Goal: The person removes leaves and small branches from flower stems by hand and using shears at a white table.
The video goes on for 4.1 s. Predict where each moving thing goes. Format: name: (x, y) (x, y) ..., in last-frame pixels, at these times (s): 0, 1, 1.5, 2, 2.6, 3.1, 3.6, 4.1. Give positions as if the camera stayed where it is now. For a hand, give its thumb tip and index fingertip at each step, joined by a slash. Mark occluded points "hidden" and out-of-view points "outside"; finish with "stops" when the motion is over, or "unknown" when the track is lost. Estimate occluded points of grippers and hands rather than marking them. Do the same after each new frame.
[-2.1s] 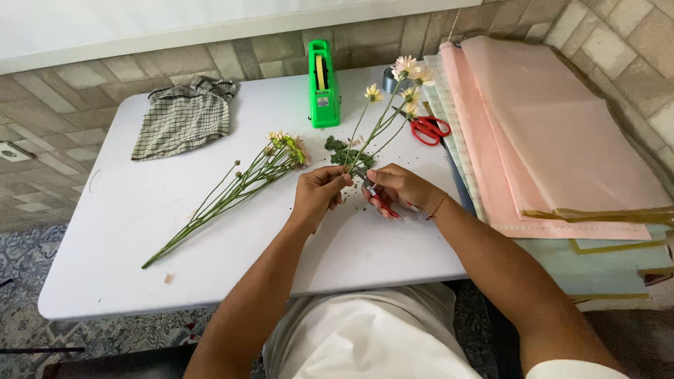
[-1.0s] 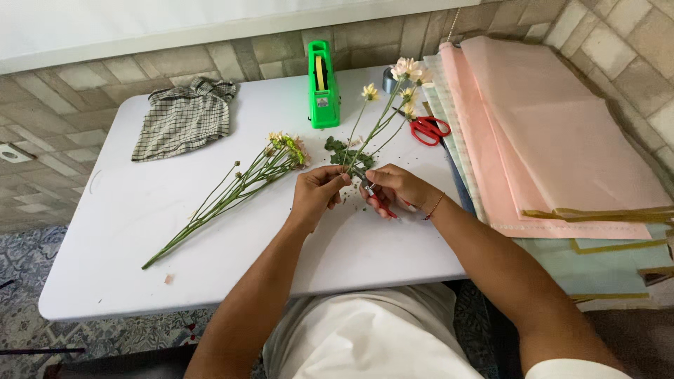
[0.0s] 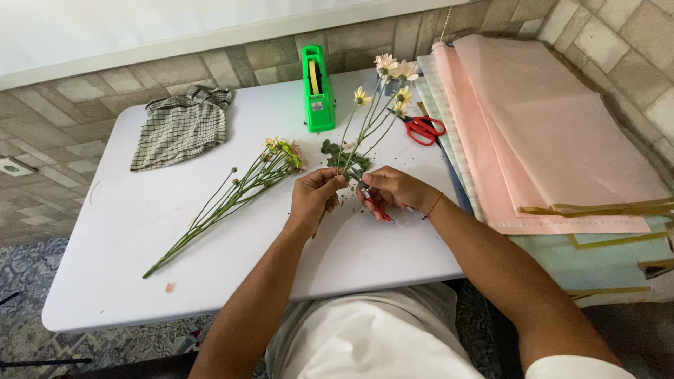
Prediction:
flower stem with pale pink blooms: (361, 139) (358, 139) (361, 140) (356, 137) (353, 138) (344, 144) (329, 151) (326, 150)
red-handled pruning shears: (370, 198) (371, 200) (370, 197) (375, 194) (368, 173) (367, 177) (364, 176) (367, 181)
right hand: (359, 176)/(362, 204) (359, 178)/(363, 205) (359, 175)/(361, 201) (363, 174)/(367, 202) (361, 178)/(362, 160) (359, 182)/(366, 165) (359, 183)/(362, 167) (361, 186)/(362, 171)

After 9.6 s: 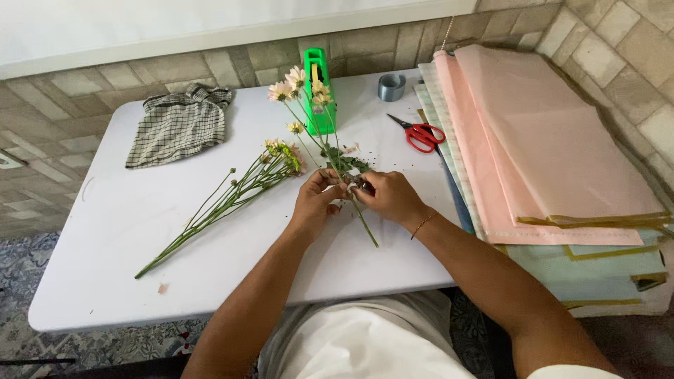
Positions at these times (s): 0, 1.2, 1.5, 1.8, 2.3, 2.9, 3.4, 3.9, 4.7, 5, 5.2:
flower stem with pale pink blooms: (330, 157) (337, 163) (337, 163) (337, 163) (335, 158) (346, 151) (352, 151) stops
red-handled pruning shears: (362, 185) (364, 175) (365, 175) (365, 174) (367, 172) (370, 201) (359, 205) (358, 208) (356, 208) stops
left hand: (346, 186)/(340, 178) (347, 186)/(348, 174) (347, 186)/(348, 174) (346, 185)/(347, 173) (345, 185)/(345, 170) (340, 185)/(348, 173) (340, 185)/(350, 181) (346, 181)/(350, 192) stops
right hand: (357, 189)/(363, 182) (357, 184)/(363, 162) (357, 181)/(363, 163) (356, 182)/(363, 164) (361, 176)/(367, 160) (364, 184)/(354, 206) (359, 189)/(346, 206) (358, 189)/(350, 207) (356, 187)/(350, 207) (356, 189)/(344, 206) (355, 189)/(341, 206)

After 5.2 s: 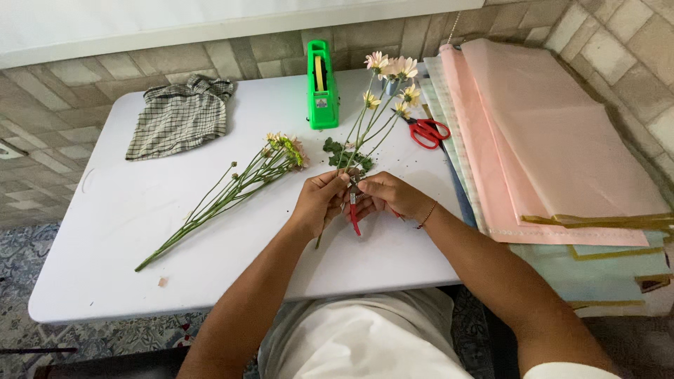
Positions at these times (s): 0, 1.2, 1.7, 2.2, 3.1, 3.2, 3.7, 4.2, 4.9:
red-handled pruning shears: (356, 201) (358, 202) (358, 203) (367, 194) (370, 201) (370, 201) (374, 197) (378, 203) (371, 201)
left hand: (349, 175)/(350, 183) (350, 179)/(357, 181) (350, 178)/(357, 177) (348, 179)/(355, 178) (341, 185)/(352, 170) (342, 185)/(355, 172) (342, 183)/(355, 170) (340, 179)/(347, 161) (344, 179)/(348, 154)
right hand: (358, 184)/(344, 201) (358, 186)/(346, 203) (359, 186)/(348, 204) (367, 171)/(362, 193) (360, 178)/(363, 206) (360, 177)/(363, 206) (361, 174)/(364, 201) (367, 180)/(369, 207) (365, 178)/(363, 204)

